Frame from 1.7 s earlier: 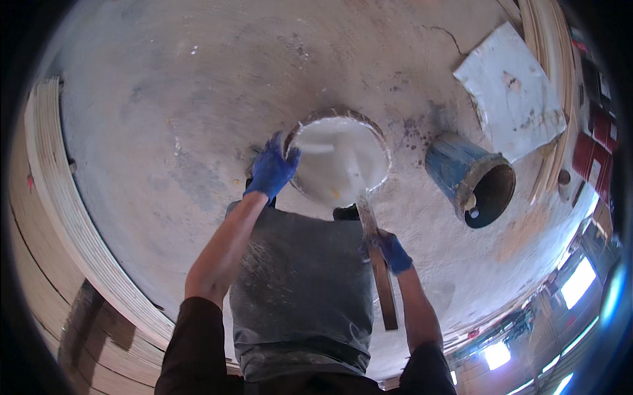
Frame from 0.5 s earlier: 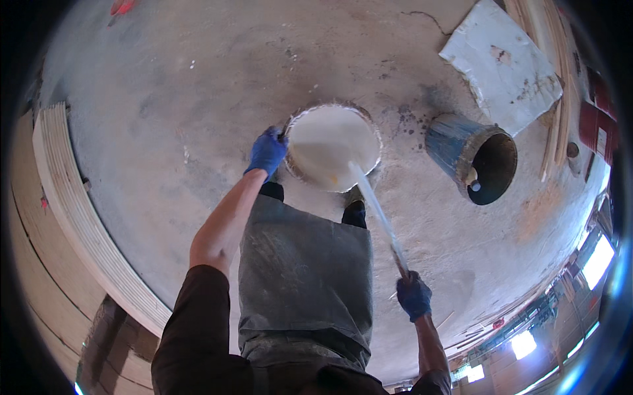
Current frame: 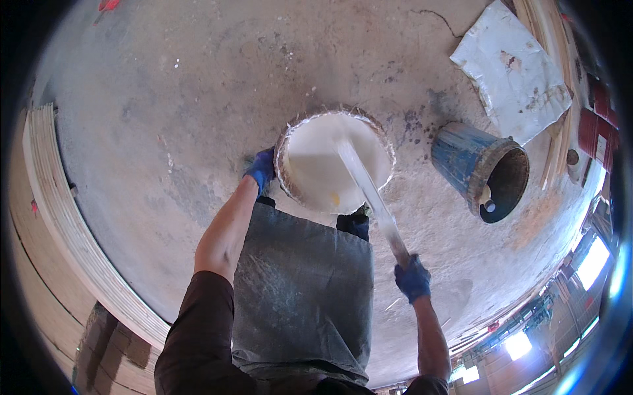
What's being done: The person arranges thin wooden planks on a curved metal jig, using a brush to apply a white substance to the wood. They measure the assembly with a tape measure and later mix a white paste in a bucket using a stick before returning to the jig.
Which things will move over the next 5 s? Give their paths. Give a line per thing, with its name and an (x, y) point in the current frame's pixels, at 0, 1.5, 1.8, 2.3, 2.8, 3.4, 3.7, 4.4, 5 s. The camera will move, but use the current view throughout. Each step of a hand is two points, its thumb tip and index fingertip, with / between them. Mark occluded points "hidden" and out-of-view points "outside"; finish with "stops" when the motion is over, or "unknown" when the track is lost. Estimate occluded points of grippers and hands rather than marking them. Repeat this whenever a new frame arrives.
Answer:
bucket of white paste: (334, 162) (37, 191) hidden hidden hidden hidden hidden hidden hidden
wooden stirring stick: (379, 209) (167, 282) (29, 137) hidden hidden hidden hidden hidden hidden
left hand: (293, 153)/(295, 152) (38, 176)/(61, 193) unknown
right hand: (401, 268)/(412, 264) (154, 302)/(160, 240) unknown

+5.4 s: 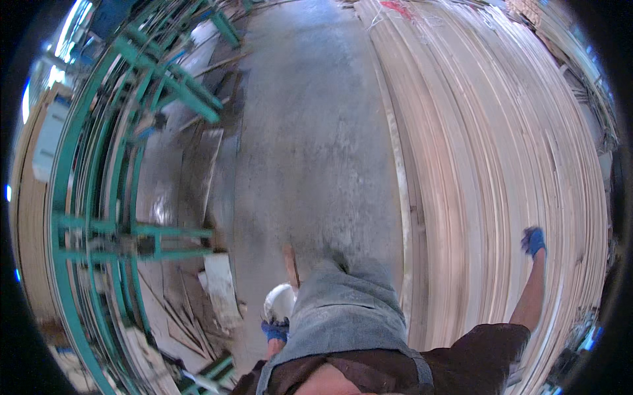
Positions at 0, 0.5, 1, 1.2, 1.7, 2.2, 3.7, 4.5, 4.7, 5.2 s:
bucket of white paste: (281, 304) (251, 141) (257, 52) (255, 27) (264, 2) outside outside outside stops
wooden stirring stick: (291, 268) (257, 122) (265, 45) (265, 24) (267, 0) outside outside outside stops
left hand: (260, 321)/(271, 314) (227, 139)/(236, 140) (241, 46)/(247, 49) (245, 21)/(249, 24) outside outside outside outside outside outside
right hand: (528, 227)/(525, 231) (412, 26)/(413, 31) (427, 20)/(425, 21) outside outside outside outside outside outside outside

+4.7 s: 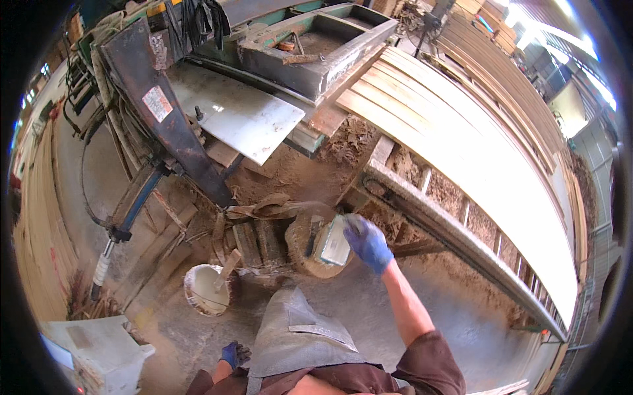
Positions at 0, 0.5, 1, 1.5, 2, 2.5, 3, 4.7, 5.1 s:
flat wooden spacer strip: (325, 119) (313, 133) (314, 134) (336, 119) (330, 118) (330, 118) (330, 118) hidden hidden
panel of thin wooden planks: (480, 158) (480, 158) (480, 158) (480, 158) (480, 158) (468, 126) (429, 128) hidden hidden
left hand: (236, 341)/(242, 345) (286, 360)/(290, 358) (310, 344)/(314, 342) (286, 191)/(267, 187) outside (254, 253)/(242, 247) (283, 363)/(287, 362) (66, 290)/(68, 290) (70, 269)/(71, 270)
right hand: (348, 233)/(348, 222) (317, 114)/(323, 104) (301, 102)/(298, 91) (358, 135)/(359, 124) (461, 204)/(464, 204) (452, 185)/(458, 186) (407, 172)/(405, 171) (126, 255)/(130, 257) (59, 195)/(61, 198)

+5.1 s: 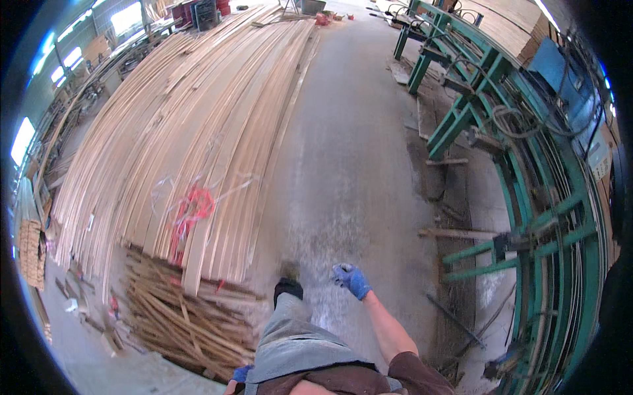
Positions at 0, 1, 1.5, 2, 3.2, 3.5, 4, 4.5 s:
left hand: (253, 361)/(255, 365) (286, 101)/(284, 106) (301, 49)/(301, 51) (305, 28)/(306, 29) (331, 9)/(332, 10) (340, 12)/(341, 13) (364, 7)/(364, 8) (382, 15)/(382, 16)
right hand: (336, 270)/(332, 272) (349, 89)/(349, 92) (349, 55)/(351, 57) (343, 17)/(344, 19) outside outside (384, 3)/(384, 4) (409, 18)/(408, 19)

